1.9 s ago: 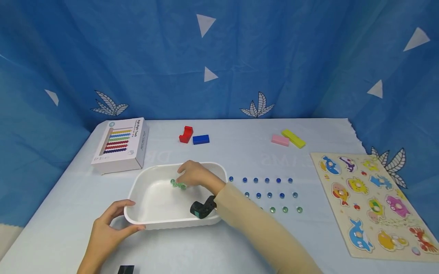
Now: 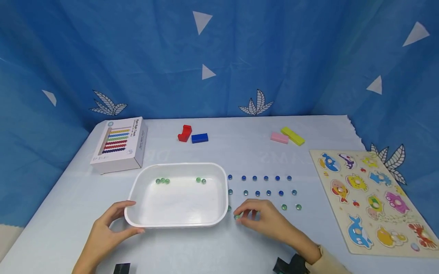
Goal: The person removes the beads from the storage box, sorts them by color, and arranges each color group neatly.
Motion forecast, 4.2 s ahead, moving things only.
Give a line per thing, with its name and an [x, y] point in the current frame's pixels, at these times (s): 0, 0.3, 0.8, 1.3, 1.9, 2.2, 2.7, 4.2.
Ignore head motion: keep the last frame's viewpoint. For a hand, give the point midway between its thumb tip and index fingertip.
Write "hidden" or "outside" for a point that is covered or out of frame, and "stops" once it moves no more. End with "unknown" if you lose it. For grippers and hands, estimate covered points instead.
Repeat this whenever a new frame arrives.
green glass bead: [237, 217] [229, 225] [228, 225] [227, 229] stops
green glass bead: hidden hidden hidden hidden hidden hidden [167, 175] [245, 230]
right hand: [234, 221] [226, 229] [226, 230] [227, 208] [169, 184] [166, 184] [165, 179] [244, 235]

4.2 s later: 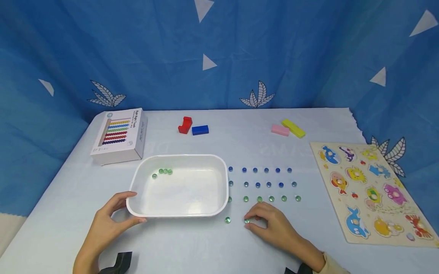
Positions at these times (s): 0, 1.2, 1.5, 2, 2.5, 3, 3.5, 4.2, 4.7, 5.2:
green glass bead: hidden hidden hidden hidden hidden hidden hidden [229, 190] [266, 220] [263, 221]
right hand: [244, 226] [244, 228] [247, 221] [189, 165] [155, 174] [144, 201] [149, 203] [225, 194] [263, 225] [260, 227]

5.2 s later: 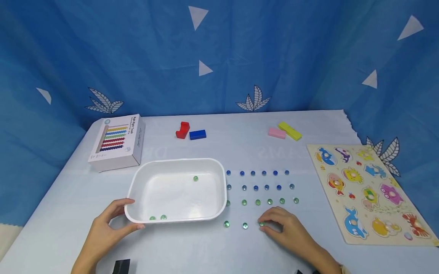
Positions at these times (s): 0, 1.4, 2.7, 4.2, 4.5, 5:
right hand: [259, 229] [258, 227] [244, 228] [148, 219] [142, 219] [176, 193]

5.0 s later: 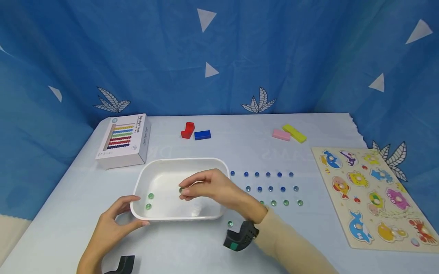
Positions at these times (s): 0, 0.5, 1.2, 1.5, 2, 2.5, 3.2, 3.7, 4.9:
green glass bead: [181, 190] [272, 197] [288, 227] [285, 227] [277, 223] [277, 223] [278, 224] [278, 225] hidden
right hand: [181, 192] [271, 200] [288, 232] [284, 231] [277, 227] [277, 228] [277, 229] [276, 229] [229, 187]

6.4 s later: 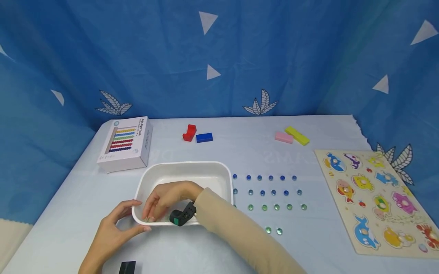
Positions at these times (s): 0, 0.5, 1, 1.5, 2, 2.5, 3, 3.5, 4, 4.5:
green glass bead: [148, 220] [185, 173] [287, 209] [299, 234] [295, 228] stops
right hand: [145, 222] [185, 177] [287, 213] [297, 238] [294, 232] stops

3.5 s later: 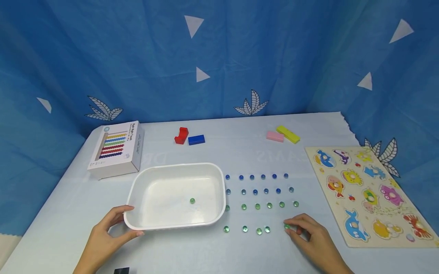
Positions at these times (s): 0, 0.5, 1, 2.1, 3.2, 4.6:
right hand: [286, 231] [287, 232] [285, 232] [265, 235] [273, 233] [268, 234]

